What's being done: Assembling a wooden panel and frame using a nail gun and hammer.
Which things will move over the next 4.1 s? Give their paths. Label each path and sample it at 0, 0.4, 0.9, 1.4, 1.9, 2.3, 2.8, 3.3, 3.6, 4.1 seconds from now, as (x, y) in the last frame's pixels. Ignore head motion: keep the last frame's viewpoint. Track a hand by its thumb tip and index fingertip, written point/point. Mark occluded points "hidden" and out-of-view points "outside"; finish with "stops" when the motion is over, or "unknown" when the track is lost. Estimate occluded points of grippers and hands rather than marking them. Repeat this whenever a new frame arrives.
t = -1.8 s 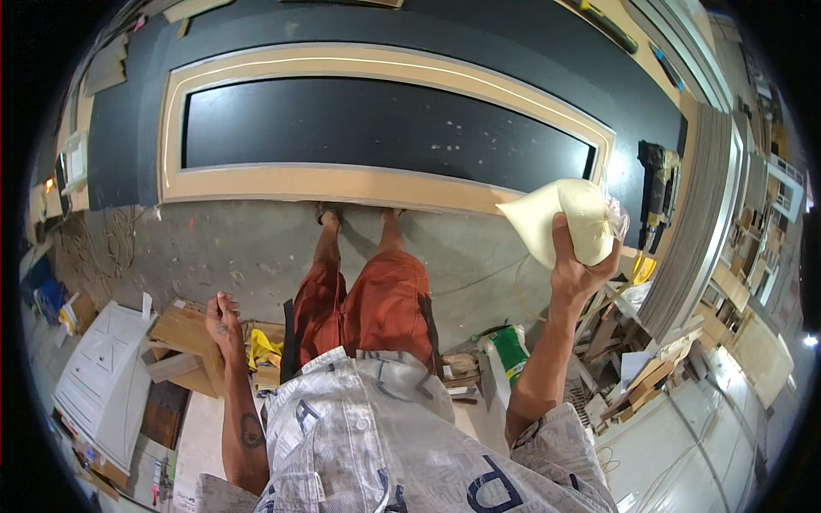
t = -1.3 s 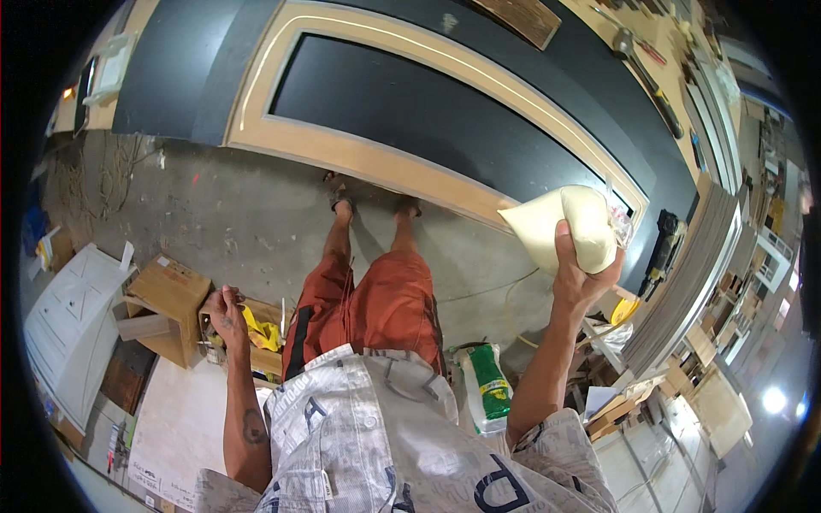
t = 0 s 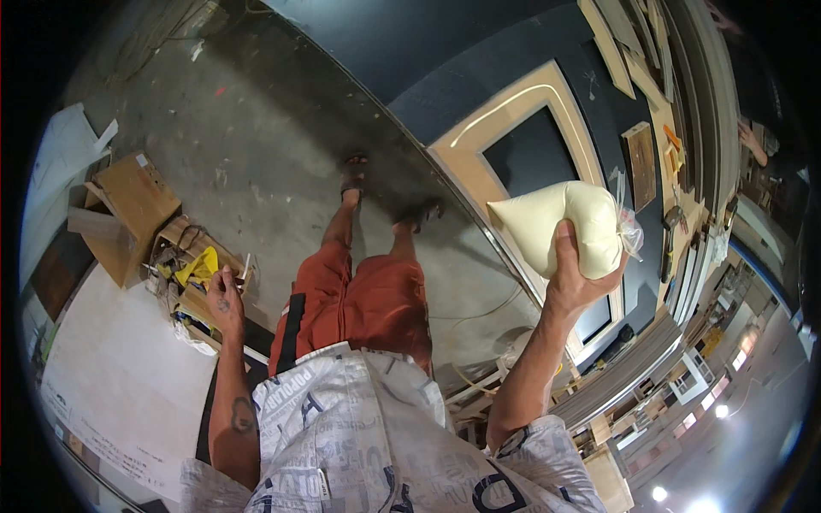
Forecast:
pale yellow glue bag: (564, 227) (551, 192) (544, 168) (556, 150) (668, 240) (487, 258) outside outside outside outside
left hand: (227, 267)/(235, 277) (224, 272)/(235, 282) (221, 273)/(234, 283) (219, 269)/(232, 279) (213, 212)/(227, 215) (444, 112)/(488, 159) outside unknown
right hand: (560, 223)/(597, 211) (548, 187)/(592, 175) (546, 164)/(590, 149) (551, 148)/(597, 136) (697, 246)/(675, 191) (583, 201)/(441, 171) outside unknown

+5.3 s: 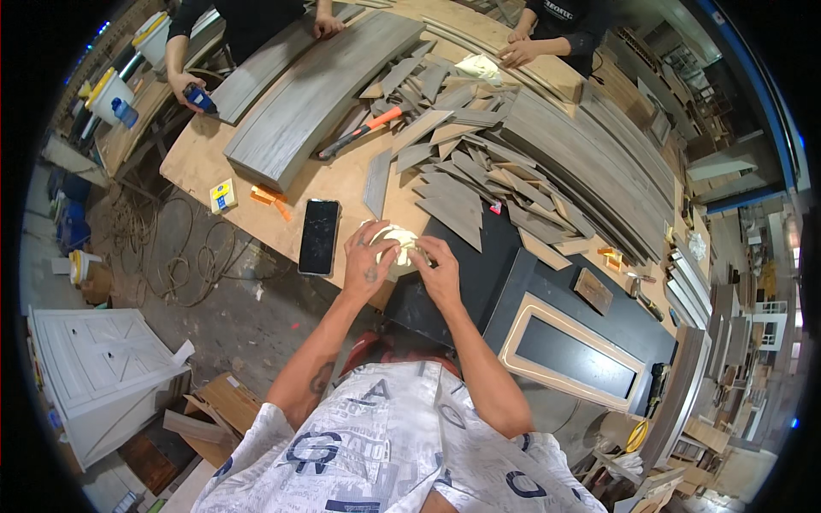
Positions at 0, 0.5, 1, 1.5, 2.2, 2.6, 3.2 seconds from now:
grey wood-grain panel: (584, 156) (584, 156) (584, 156) (584, 156) (590, 172) (592, 193) (626, 283)
left hand: (397, 253)/(397, 245) (398, 253)/(398, 246) (396, 254)/(395, 245) (383, 286)/(382, 292) (472, 411)/(468, 418) (493, 418)/(486, 416) (579, 381)/(576, 376)
right hand: (411, 255)/(417, 243) (410, 253)/(417, 240) (410, 253)/(416, 241) (571, 361)/(564, 364) (647, 242)/(645, 250) (644, 277)/(640, 276) (628, 369)/(624, 360)

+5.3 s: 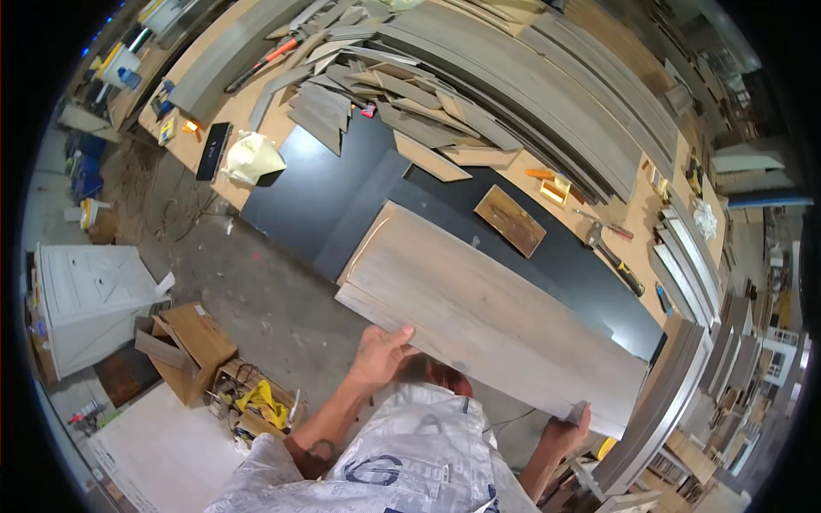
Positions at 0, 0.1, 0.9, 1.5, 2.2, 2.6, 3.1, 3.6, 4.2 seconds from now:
grey wood-grain panel: (488, 321) (482, 308) (503, 323) (510, 331) (498, 327) (475, 308) (475, 305) (482, 304) (496, 317)
left hand: (414, 330)/(424, 323) (398, 316)/(408, 310) (370, 307)/(372, 303) (368, 302)/(370, 286) (368, 298)/(373, 287) (374, 303)/(374, 319) (373, 286)/(346, 280) (378, 289)/(352, 284) (388, 253)/(364, 230)
right hand: (593, 412)/(589, 398) (583, 398)/(581, 392) (550, 412)/(550, 406) (547, 407)/(548, 398) (541, 397)/(541, 392) (550, 392)/(530, 401) (591, 385)/(595, 380) (594, 379)/(598, 372) (594, 378)/(599, 375)

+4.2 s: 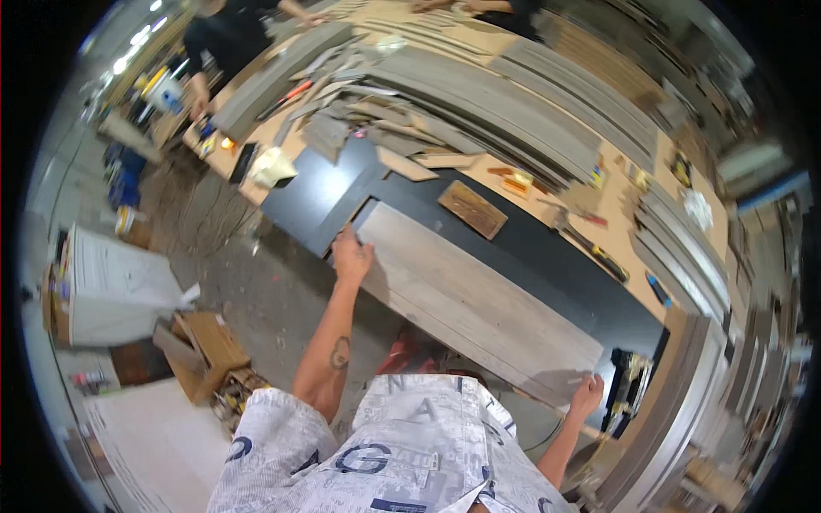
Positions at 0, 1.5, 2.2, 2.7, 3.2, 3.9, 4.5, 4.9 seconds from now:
grey wood-grain panel: (472, 305) (443, 302) (430, 291) (457, 305) (485, 326) (486, 329) (473, 322) (467, 323)
left hand: (373, 244)/(354, 225) (358, 276)/(352, 282) (358, 276)/(354, 282) (367, 241)/(357, 232) (485, 387)/(484, 401) (532, 401)/(538, 407) (367, 260)/(353, 245) (377, 214)/(365, 201)
right hand: (588, 378)/(595, 377) (404, 232)/(409, 215) (393, 211)/(396, 200) (503, 284)/(507, 267) (588, 356)/(595, 340) (585, 349)/(589, 334) (563, 394)/(576, 386) (589, 375)/(595, 375)

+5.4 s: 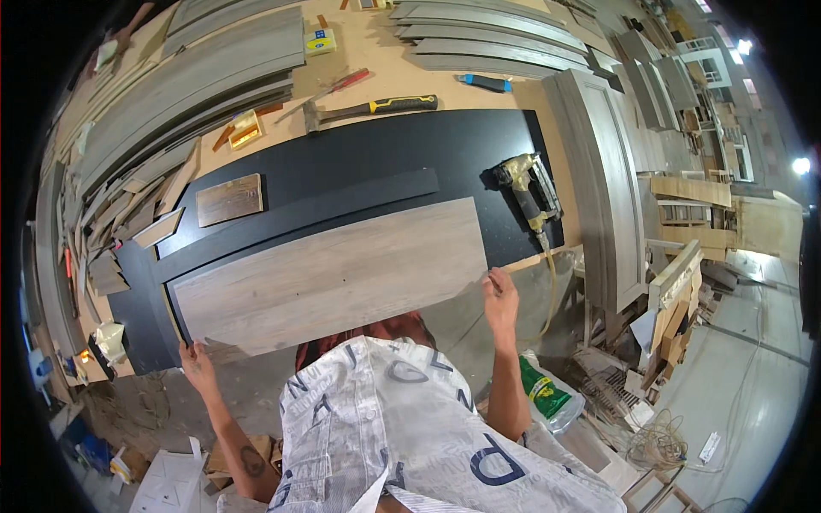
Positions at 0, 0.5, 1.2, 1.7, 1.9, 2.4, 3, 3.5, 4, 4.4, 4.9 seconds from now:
grey wood-grain panel: (333, 278) (336, 276) (358, 270) (358, 270) (357, 273) (348, 277) (340, 280) (320, 288) (236, 316) (236, 330) (250, 324)
yellow pneumatic nail gun: (526, 192) (526, 192) (523, 183) (547, 213) (531, 248) (519, 251) (521, 251) (537, 236) (229, 311) (180, 319) (188, 314)
left hand: (193, 341)/(183, 340) (197, 350)/(184, 353) (454, 224)/(449, 193) (450, 212)/(449, 185) (456, 211)/(451, 183) (462, 210)/(457, 185) (465, 208)/(459, 183) (335, 283)/(314, 272) (211, 340)/(200, 338) (213, 340)/(203, 336) (215, 337)/(204, 333)
right hand: (487, 280)/(494, 270) (488, 286)/(492, 280) (506, 204)/(530, 178) (544, 220)/(548, 217) (533, 258)/(532, 253) (517, 265)/(519, 259) (517, 265)/(520, 261) (536, 256)/(541, 249) (236, 328)/(246, 311) (186, 333)/(196, 323) (196, 332)/(204, 322)

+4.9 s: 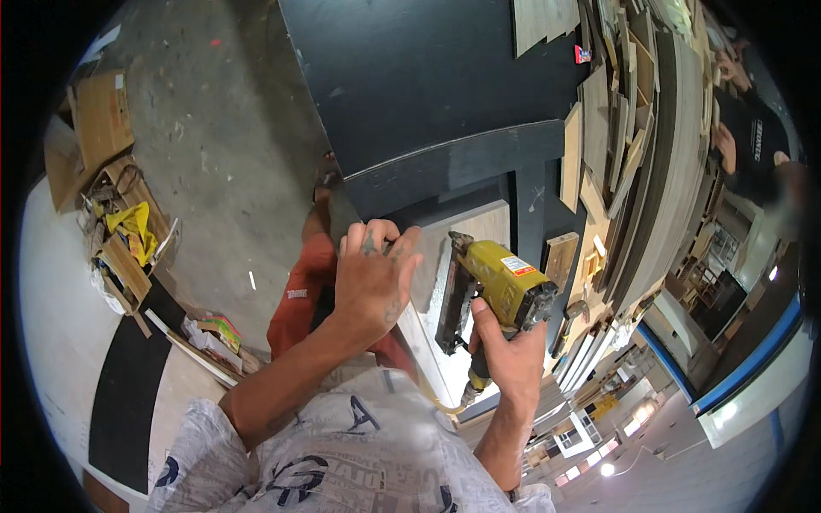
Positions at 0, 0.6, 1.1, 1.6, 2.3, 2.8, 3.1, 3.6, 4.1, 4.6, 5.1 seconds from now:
grey wood-grain panel: (432, 301) (456, 309) (474, 283) (482, 283) (473, 296) (432, 274) stops
yellow pneumatic nail gun: (498, 285) (475, 313) (431, 327) (427, 327) (444, 302) (560, 399) (547, 429) (532, 451) (531, 445) (496, 413) (447, 450)
left hand: (417, 260)/(417, 231) (394, 298)/(389, 292) (397, 297)/(387, 288) (397, 296)/(387, 288) (392, 292)/(385, 279) (475, 424)/(488, 388) (463, 454)/(493, 445) (472, 485)/(511, 490) (499, 486)/(530, 494) (552, 456)/(563, 441) (582, 201)/(587, 199)
right hand: (476, 304)/(480, 304) (450, 336)/(457, 324) (404, 351)/(415, 336) (402, 356)/(420, 331) (422, 326)/(431, 315) (570, 410)/(562, 390) (547, 430)/(546, 420) (532, 429)/(526, 437) (521, 413)/(527, 424) (510, 419)/(501, 425) (456, 460)/(445, 461)

